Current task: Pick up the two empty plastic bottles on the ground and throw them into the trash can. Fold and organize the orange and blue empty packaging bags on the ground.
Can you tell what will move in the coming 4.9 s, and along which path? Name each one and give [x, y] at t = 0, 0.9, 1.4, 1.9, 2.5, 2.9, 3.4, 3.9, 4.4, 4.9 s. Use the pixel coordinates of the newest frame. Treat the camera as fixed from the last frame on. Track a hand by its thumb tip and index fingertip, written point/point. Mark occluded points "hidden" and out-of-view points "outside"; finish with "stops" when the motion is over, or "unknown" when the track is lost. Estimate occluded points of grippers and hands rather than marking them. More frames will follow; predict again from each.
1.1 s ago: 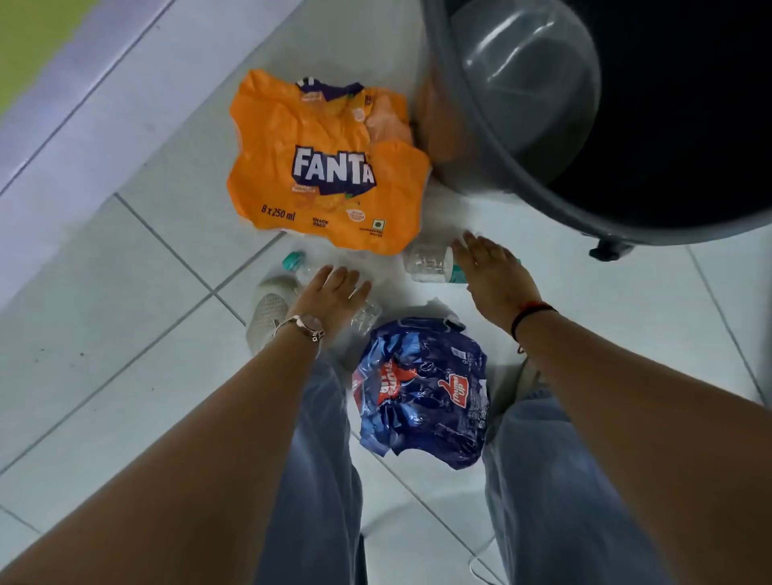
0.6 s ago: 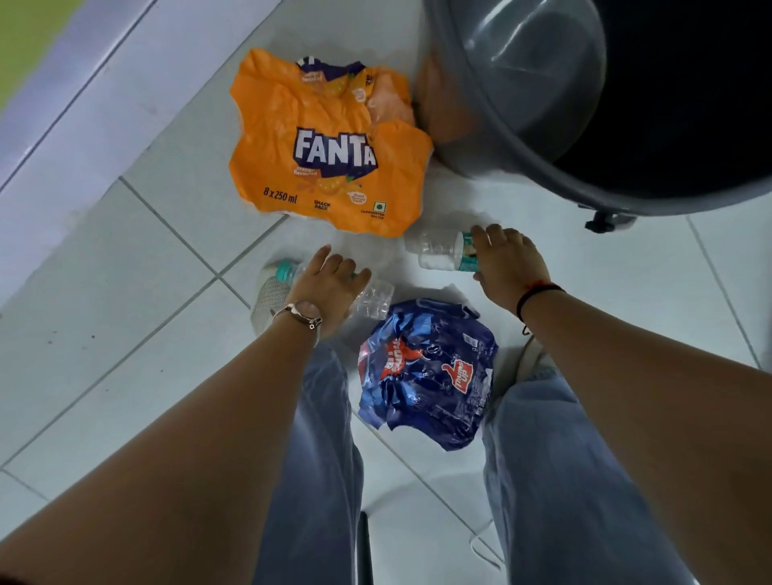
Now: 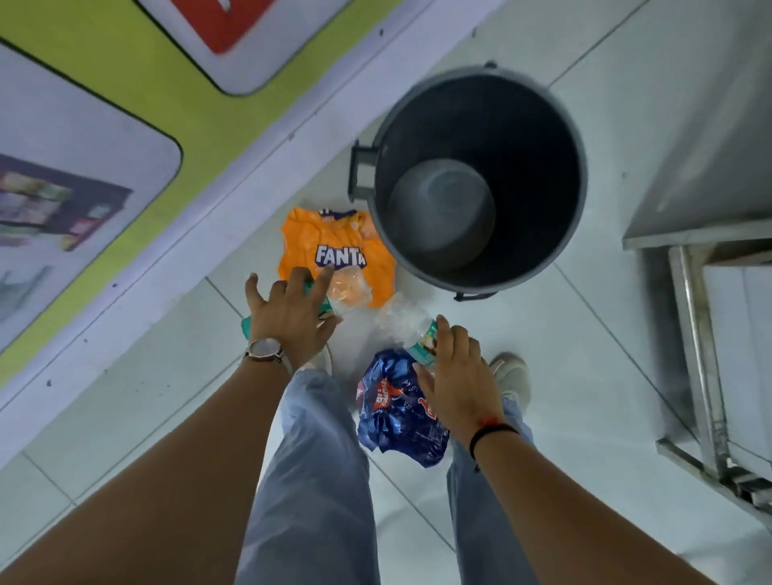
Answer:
clear plastic bottle with green label: [311, 305] [435, 189] stops
clear plastic bottle with green label: [417, 334] [471, 209] stops
orange Fanta packaging bag: [338, 255] [338, 255] [338, 255] [338, 255] [325, 270] [362, 350] [393, 390] [391, 395] [371, 317] [365, 305]
blue Thums Up packaging bag: [402, 406] [402, 406] [402, 406] [402, 406] [402, 406] [402, 406] [402, 406] [405, 453] [394, 373] [382, 363]
left hand: [338, 308]/[323, 254] [404, 160]/[361, 125] [295, 278]/[285, 231] [309, 304]/[317, 259] [300, 315]/[313, 283] [338, 438]/[348, 365] [380, 455]/[385, 405] [388, 477]/[389, 411] [374, 409]/[359, 350] [369, 388]/[348, 336]
right hand: [415, 367]/[441, 320] [499, 204]/[556, 176] [369, 311]/[369, 287] [354, 306]/[351, 265] [357, 307]/[347, 285] [408, 406]/[398, 390] [418, 447]/[405, 413] [419, 453]/[404, 402] [398, 353]/[386, 325] [396, 351]/[394, 342]

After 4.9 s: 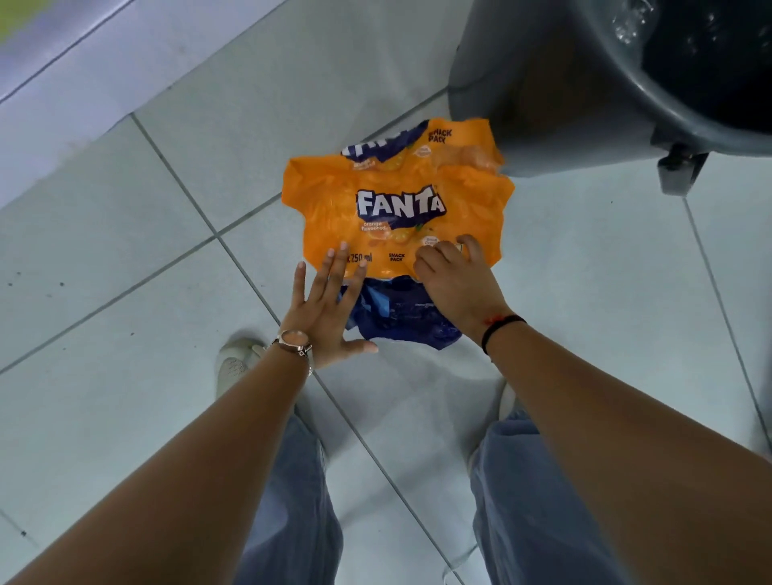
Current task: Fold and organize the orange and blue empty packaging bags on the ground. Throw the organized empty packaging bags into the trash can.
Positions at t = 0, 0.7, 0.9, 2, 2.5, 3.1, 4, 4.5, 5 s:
orange Fanta packaging bag: [399, 201] [403, 210] [402, 200] [411, 200] [407, 184] [398, 240] [191, 95] hidden outside
blue Thums Up packaging bag: [403, 304] [409, 293] [406, 294] [413, 251] [407, 286] [401, 227] [259, 341] outside [567, 122]
left hand: [381, 338]/[359, 251] [365, 317]/[361, 242] [364, 312]/[361, 237] [357, 307]/[368, 240] [373, 308]/[362, 228] [376, 313]/[384, 247] [177, 364]/[222, 184] unknown
right hand: [429, 289]/[429, 275] [438, 281]/[433, 263] [444, 283]/[439, 249] [477, 245]/[458, 227] [456, 261]/[453, 259] [445, 322]/[433, 266] [430, 323]/[417, 300] outside [636, 92]/[635, 31]

